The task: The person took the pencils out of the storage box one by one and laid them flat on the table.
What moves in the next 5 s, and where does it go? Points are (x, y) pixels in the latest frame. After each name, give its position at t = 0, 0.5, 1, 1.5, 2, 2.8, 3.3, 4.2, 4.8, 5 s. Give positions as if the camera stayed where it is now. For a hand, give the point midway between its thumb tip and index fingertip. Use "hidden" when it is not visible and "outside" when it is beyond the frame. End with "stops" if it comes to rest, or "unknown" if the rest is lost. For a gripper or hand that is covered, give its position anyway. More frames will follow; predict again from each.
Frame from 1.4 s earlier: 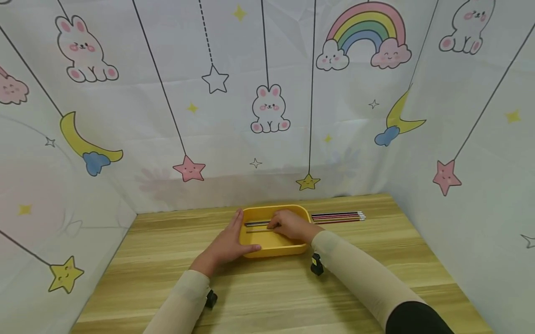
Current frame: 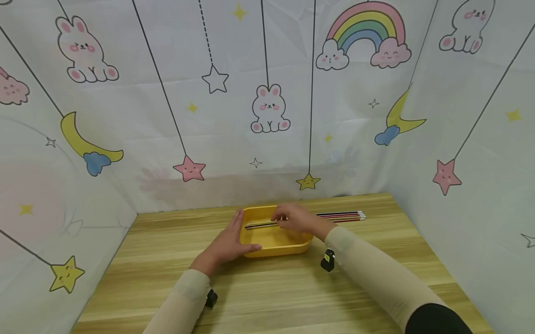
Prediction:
yellow striped pencil: (277, 221) (283, 218) (295, 217) (308, 215) (322, 214) (334, 212) (339, 212) (341, 217) stops
right hand: (270, 221) (280, 217) (291, 217) (305, 215) (316, 214) (328, 211) (335, 211) (336, 216) (335, 219) (335, 220)

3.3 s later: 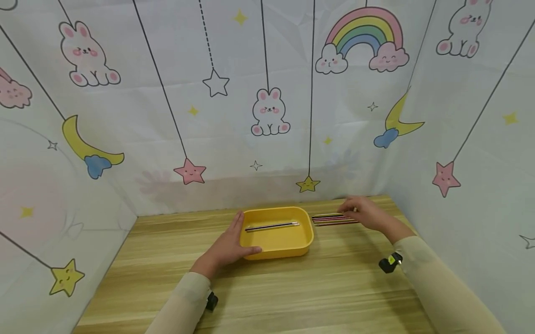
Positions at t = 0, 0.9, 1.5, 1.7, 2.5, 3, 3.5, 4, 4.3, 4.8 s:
yellow striped pencil: (339, 214) (341, 219) (341, 223) stops
right hand: (335, 213) (336, 217) (335, 221) (335, 222) (334, 223) (334, 223) (334, 223) (332, 221) (322, 217) (288, 218)

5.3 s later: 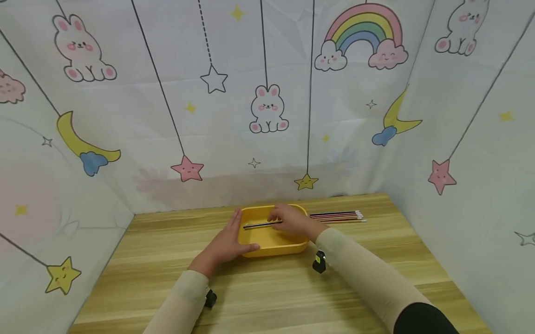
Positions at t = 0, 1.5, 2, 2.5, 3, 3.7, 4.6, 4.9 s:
yellow striped pencil: (270, 224) (271, 231) (272, 230) (271, 223) (277, 220) (294, 217) (322, 214) (330, 214)
right hand: (266, 224) (263, 229) (262, 228) (265, 223) (270, 220) (290, 218) (315, 213) (321, 213)

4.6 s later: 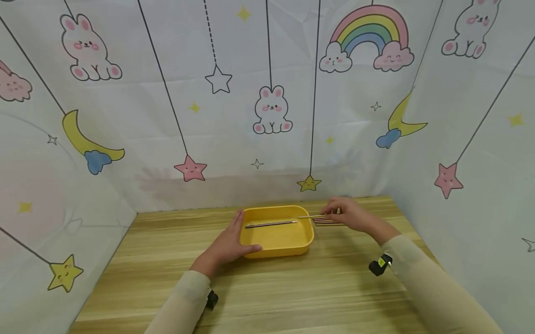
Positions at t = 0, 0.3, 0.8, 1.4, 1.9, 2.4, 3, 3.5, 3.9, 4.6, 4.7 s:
yellow striped pencil: (325, 216) (333, 216) (340, 218) (343, 222) stops
right hand: (317, 215) (324, 215) (333, 216) (333, 221) (333, 224) (332, 224) (331, 224) (331, 225) (332, 224) (311, 211) (303, 211)

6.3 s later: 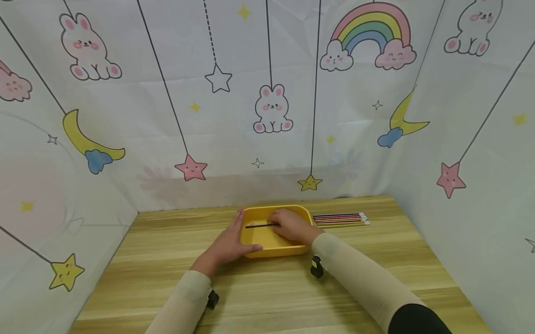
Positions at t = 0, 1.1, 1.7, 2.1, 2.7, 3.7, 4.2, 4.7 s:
dark blue striped pencil: (273, 225) (272, 229) (273, 232) (273, 231) (278, 224) (313, 218) (328, 217) (337, 216)
right hand: (265, 224) (264, 228) (265, 231) (265, 230) (271, 224) (305, 218) (320, 217) (328, 215)

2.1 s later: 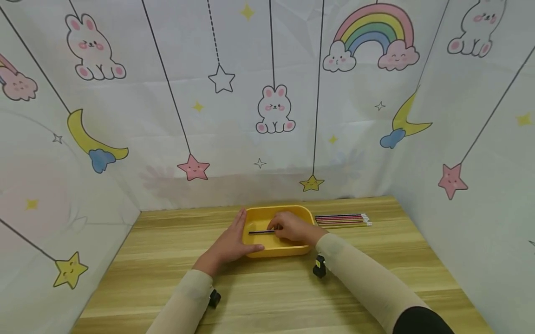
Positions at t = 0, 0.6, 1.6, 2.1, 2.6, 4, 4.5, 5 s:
dark blue striped pencil: (275, 231) (280, 224) (315, 218) (330, 217) (339, 216) (345, 227) stops
right hand: (267, 230) (273, 224) (307, 218) (322, 217) (330, 216) (338, 226) stops

